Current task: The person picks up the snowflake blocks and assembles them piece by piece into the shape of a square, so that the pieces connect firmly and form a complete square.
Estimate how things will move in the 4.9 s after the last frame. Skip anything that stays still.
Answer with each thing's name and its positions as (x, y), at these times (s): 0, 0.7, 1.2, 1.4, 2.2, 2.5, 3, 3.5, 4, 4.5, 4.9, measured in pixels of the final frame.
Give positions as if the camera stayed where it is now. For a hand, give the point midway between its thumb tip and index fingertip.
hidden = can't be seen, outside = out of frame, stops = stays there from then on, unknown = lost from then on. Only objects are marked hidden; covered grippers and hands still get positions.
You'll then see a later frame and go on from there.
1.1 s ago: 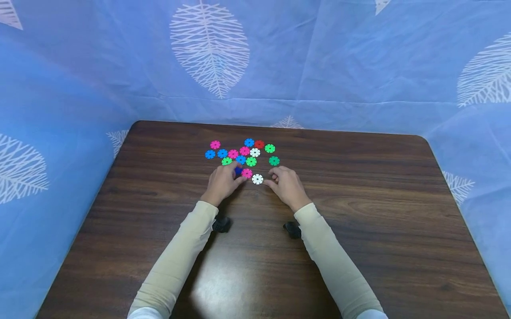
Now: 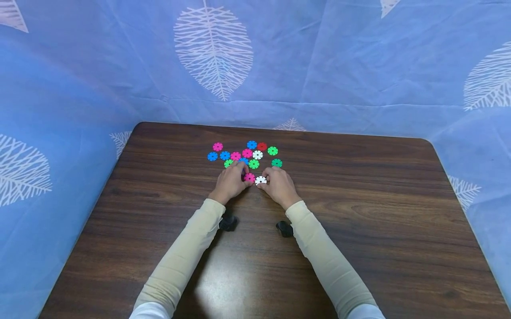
pink snowflake block: (250, 178) (248, 185) (250, 192) (251, 195) (250, 196) (251, 198) (252, 202) (251, 204) (245, 209) (236, 208) (232, 207)
white snowflake block: (261, 181) (263, 185) (265, 192) (264, 194) (261, 197) (262, 198) (262, 202) (260, 203) (251, 208) (243, 207) (239, 205)
left hand: (256, 178) (255, 185) (257, 193) (258, 196) (258, 200) (259, 200) (258, 206) (259, 206) (264, 210) (255, 208) (251, 208)
right hand: (266, 181) (269, 181) (272, 189) (271, 190) (268, 193) (269, 194) (269, 199) (267, 201) (260, 204) (275, 188) (286, 167)

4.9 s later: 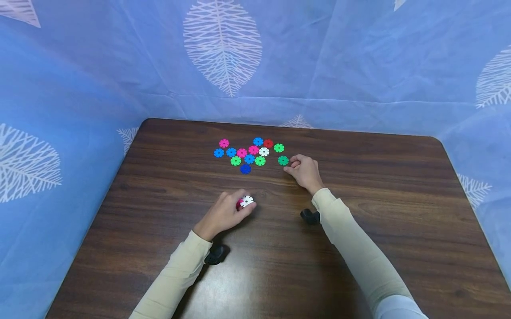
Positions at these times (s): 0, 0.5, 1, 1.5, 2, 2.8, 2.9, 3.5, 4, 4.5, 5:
dark green snowflake block: (283, 160) (283, 160) (284, 160) (291, 168) (277, 188) (263, 202) (263, 202) (261, 203) (258, 205) (255, 204) (253, 206)
left hand: (259, 205) (255, 205) (253, 204) (252, 198) (260, 199) (266, 209) (266, 209) (267, 212) (266, 208) (265, 206) (260, 206)
right hand: (293, 164) (289, 159) (290, 159) (298, 165) (285, 185) (271, 199) (271, 200) (272, 201) (268, 206) (267, 205) (273, 206)

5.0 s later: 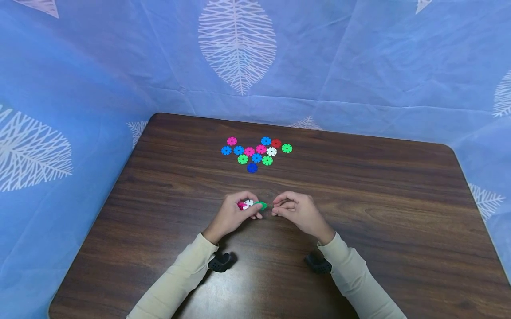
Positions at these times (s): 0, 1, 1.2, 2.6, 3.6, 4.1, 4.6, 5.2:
dark blue snowflake block: (252, 167) (252, 167) (252, 167) (280, 183) (278, 199) (279, 200) (279, 203) (276, 204)
left hand: (267, 206) (259, 202) (259, 201) (266, 200) (270, 201) (272, 201) (275, 205) (280, 207)
right hand: (280, 206) (269, 171) (262, 168) (286, 182) (285, 196) (284, 197) (285, 199) (283, 201)

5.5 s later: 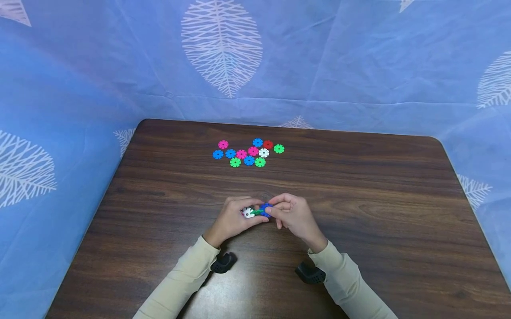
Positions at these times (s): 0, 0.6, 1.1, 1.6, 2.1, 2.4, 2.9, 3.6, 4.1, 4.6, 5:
light green snowflake block: (279, 149) (279, 149) (279, 149) (279, 149) (284, 149) (291, 158) (286, 180) (276, 195) (275, 198) (274, 201) (276, 196)
left hand: (272, 212) (266, 210) (264, 207) (267, 207) (266, 205) (268, 206) (269, 204) (269, 204) (270, 205) (270, 209) (273, 205)
right hand: (274, 206) (290, 178) (291, 150) (285, 150) (292, 149) (298, 156) (293, 177) (284, 194) (282, 197) (280, 200) (282, 196)

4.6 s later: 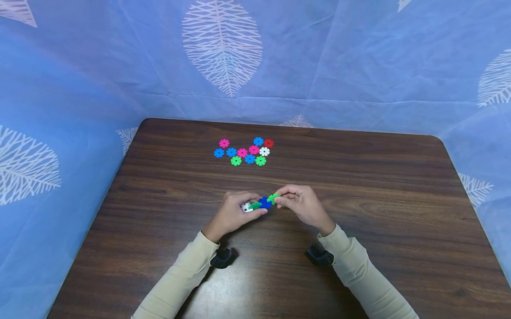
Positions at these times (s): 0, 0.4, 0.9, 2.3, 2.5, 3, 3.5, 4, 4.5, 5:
pink snowflake block: (242, 207) (244, 207) hidden (248, 229) stops
white snowflake block: (248, 207) (250, 205) (253, 208) (247, 220) stops
dark blue snowflake block: (265, 203) (268, 200) (269, 197) (245, 200) (244, 200) (242, 200) (244, 200) stops
light green snowflake block: (274, 198) (275, 194) (275, 191) (246, 190) stops
light green snowflake block: (260, 160) (260, 160) (260, 160) (260, 160) (260, 160) (260, 160) (263, 161) (266, 166) (265, 180) (259, 188)
left hand: (270, 207) (273, 203) (274, 198) (255, 192) stops
right hand: (280, 198) (283, 194) (283, 189) (278, 166) (276, 164) (269, 160) (269, 162) (274, 164) (271, 179) (267, 188)

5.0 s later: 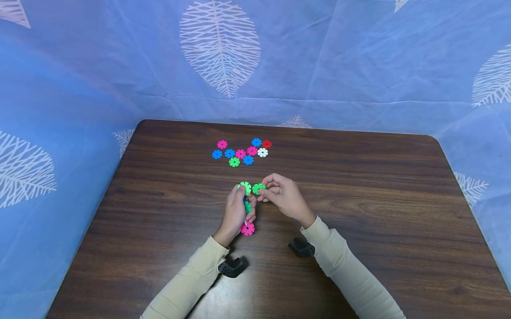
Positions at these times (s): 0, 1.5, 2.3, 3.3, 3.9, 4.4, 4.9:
dark green snowflake block: (248, 207) (254, 213) (250, 214) (249, 216) (242, 216) stops
light green snowflake block: (244, 189) (252, 192) (250, 196) (244, 197) (235, 197) stops
light green snowflake block: (259, 189) (262, 192) (258, 196) (257, 197) (249, 195) stops
left hand: (252, 190) (262, 195) (255, 197) (261, 194) (252, 195) stops
right hand: (266, 189) (268, 193) (263, 195) (263, 197) (276, 165) (272, 153) (269, 152)

